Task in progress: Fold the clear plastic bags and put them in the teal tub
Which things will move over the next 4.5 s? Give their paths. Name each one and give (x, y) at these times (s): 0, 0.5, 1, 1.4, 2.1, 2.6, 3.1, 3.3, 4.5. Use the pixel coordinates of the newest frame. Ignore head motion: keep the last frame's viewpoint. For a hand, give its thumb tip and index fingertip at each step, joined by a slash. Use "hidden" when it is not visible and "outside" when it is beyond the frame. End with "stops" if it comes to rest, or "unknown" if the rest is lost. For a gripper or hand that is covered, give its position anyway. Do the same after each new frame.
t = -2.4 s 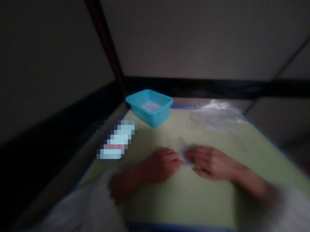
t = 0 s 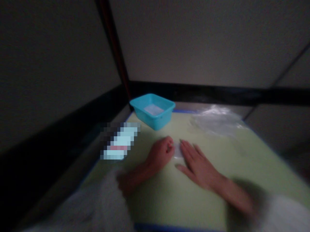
folded clear plastic bag: (178, 151) (182, 155) (182, 156) (183, 156) (183, 151) (184, 151) (187, 151) (188, 151) (189, 155)
left hand: (173, 147)/(173, 147) (181, 165)/(183, 149) (186, 169)/(182, 149) (185, 169)/(182, 149) (181, 169)/(179, 145) (180, 168)/(181, 147) (179, 154)/(179, 155) (180, 153)/(179, 158) (183, 156)/(184, 144)
right hand: (178, 168)/(180, 146) (179, 167)/(181, 146) (179, 170)/(182, 146) (181, 168)/(182, 146) (188, 168)/(187, 144) (192, 158)/(190, 159) (196, 149)/(195, 153) (197, 145)/(199, 148) (189, 153)/(185, 147)

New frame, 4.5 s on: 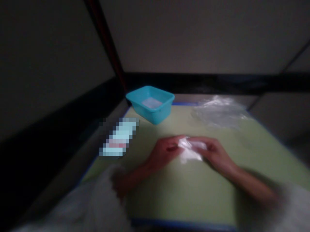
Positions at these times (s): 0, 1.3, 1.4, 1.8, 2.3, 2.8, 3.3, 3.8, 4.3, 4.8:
folded clear plastic bag: (190, 150) (187, 146) (187, 147) (187, 146) (187, 146) (187, 146) (189, 142) (187, 141) (187, 142) (189, 143)
left hand: (184, 150)/(185, 138) (184, 153)/(184, 135) (182, 152)/(182, 135) (182, 150)/(183, 138) (185, 154)/(183, 138) (185, 154)/(182, 134) (181, 145)/(178, 129) (179, 146)/(179, 133) (180, 147)/(180, 133) (181, 148)/(183, 137)
right hand: (190, 148)/(186, 141) (190, 151)/(185, 135) (190, 149)/(186, 135) (191, 146)/(186, 142) (189, 151)/(185, 140) (190, 151)/(187, 137) (191, 147)/(189, 133) (198, 137)/(194, 128) (195, 141)/(190, 131) (191, 149)/(187, 139)

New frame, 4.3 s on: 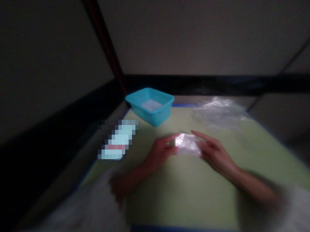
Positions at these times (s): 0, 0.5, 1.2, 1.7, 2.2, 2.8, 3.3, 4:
folded clear plastic bag: (188, 144) (189, 145) (189, 145) (190, 146) (189, 146) (189, 147) (189, 148) (205, 134)
teal plastic tub: (151, 106) (151, 106) (151, 106) (151, 106) (151, 106) (151, 106) (150, 107) (157, 107)
left hand: (180, 149)/(180, 135) (181, 151)/(183, 139) (181, 150)/(181, 134) (183, 147)/(179, 146) (184, 147)/(179, 147) (147, 117)/(148, 117) (150, 116)/(148, 116) (151, 116)/(149, 118)
right hand: (196, 143)/(191, 133) (192, 152)/(187, 141) (194, 149)/(189, 134) (196, 150)/(193, 131) (194, 147)/(194, 149) (194, 146)/(198, 150) (194, 146)/(197, 151) (211, 134)/(212, 133)

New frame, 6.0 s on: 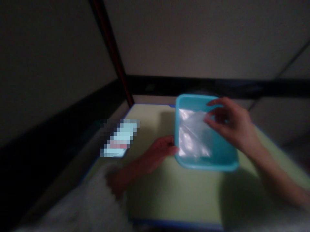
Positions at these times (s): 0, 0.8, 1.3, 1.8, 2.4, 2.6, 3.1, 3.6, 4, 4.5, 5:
folded clear plastic bag: (195, 127) (197, 128) (196, 126) (195, 130) (193, 129) (192, 128) (192, 128) (193, 128) (193, 127) (190, 128) (174, 118)
teal plastic tub: (206, 133) (212, 141) (211, 143) (212, 142) (210, 141) (209, 139) (209, 140) (209, 140) (209, 139) (205, 137) (177, 121)
left hand: (180, 150)/(180, 149) (183, 157)/(182, 157) (184, 157)/(183, 156) (183, 157)/(184, 156) (183, 158)/(183, 156) (183, 157)/(181, 155) (183, 158)/(182, 157) (183, 158)/(181, 157) (183, 158)/(181, 156) (180, 152)/(181, 150) unknown
right hand: (205, 119)/(206, 110) (200, 131)/(194, 131) (198, 139)/(188, 136) (201, 131)/(192, 132) (204, 131)/(192, 135) (203, 129)/(192, 131) (200, 132)/(187, 130) (199, 136)/(183, 131) (199, 137)/(181, 130) (201, 137)/(183, 130) (218, 118)/(208, 116)

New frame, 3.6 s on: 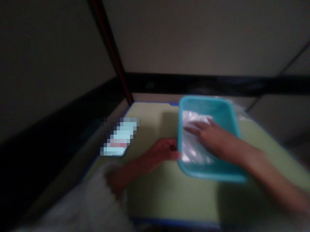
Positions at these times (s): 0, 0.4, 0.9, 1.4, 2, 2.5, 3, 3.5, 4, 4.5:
folded clear plastic bag: (194, 126) (193, 126) (191, 126) (174, 117) (156, 106) stops
teal plastic tub: (210, 138) (210, 138) (206, 135) (178, 119) (157, 108) stops
unfolded clear plastic bag: hidden hidden hidden hidden (219, 116) (208, 122) (191, 145) (191, 145) (196, 159) (192, 161)
left hand: (184, 157)/(182, 155) (183, 157)/(182, 155) (181, 151)/(181, 149) unknown
right hand: (200, 135)/(184, 129) (200, 135)/(182, 128) (202, 135)/(183, 128) (219, 116)/(210, 114) (217, 129)/(212, 125) (205, 137)/(200, 129) (194, 201)/(177, 182) (198, 144)/(202, 154) (201, 159)/(202, 168) (193, 158)/(194, 161)

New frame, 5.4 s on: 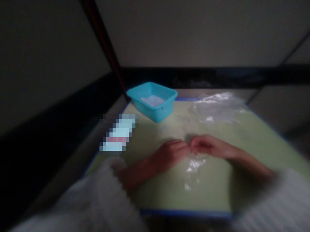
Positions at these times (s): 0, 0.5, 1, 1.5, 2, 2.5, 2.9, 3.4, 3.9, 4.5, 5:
unfolded clear plastic bag: (190, 153) (191, 152) (190, 149) (189, 149) (188, 149) (187, 150) (187, 148) (181, 146) (184, 149) (191, 149) (186, 150)
left hand: (188, 154)/(187, 156) (184, 151)/(187, 152) (182, 150)/(188, 147) (185, 151)/(185, 151) (182, 147)/(185, 149) (186, 158)/(188, 145) (173, 146)/(184, 142) (156, 134)/(164, 130) (188, 162)/(179, 138) (185, 180)/(180, 139) (181, 149)/(178, 131)
right hand: (192, 151)/(193, 153) (193, 151)/(195, 154) (195, 144)/(197, 146) (195, 146)/(195, 149) (194, 146)/(195, 149) (194, 147)/(194, 149) (194, 148)/(195, 150) (194, 143)/(188, 140) (181, 163)/(177, 137) (215, 162)/(199, 133) (194, 159)/(186, 133)

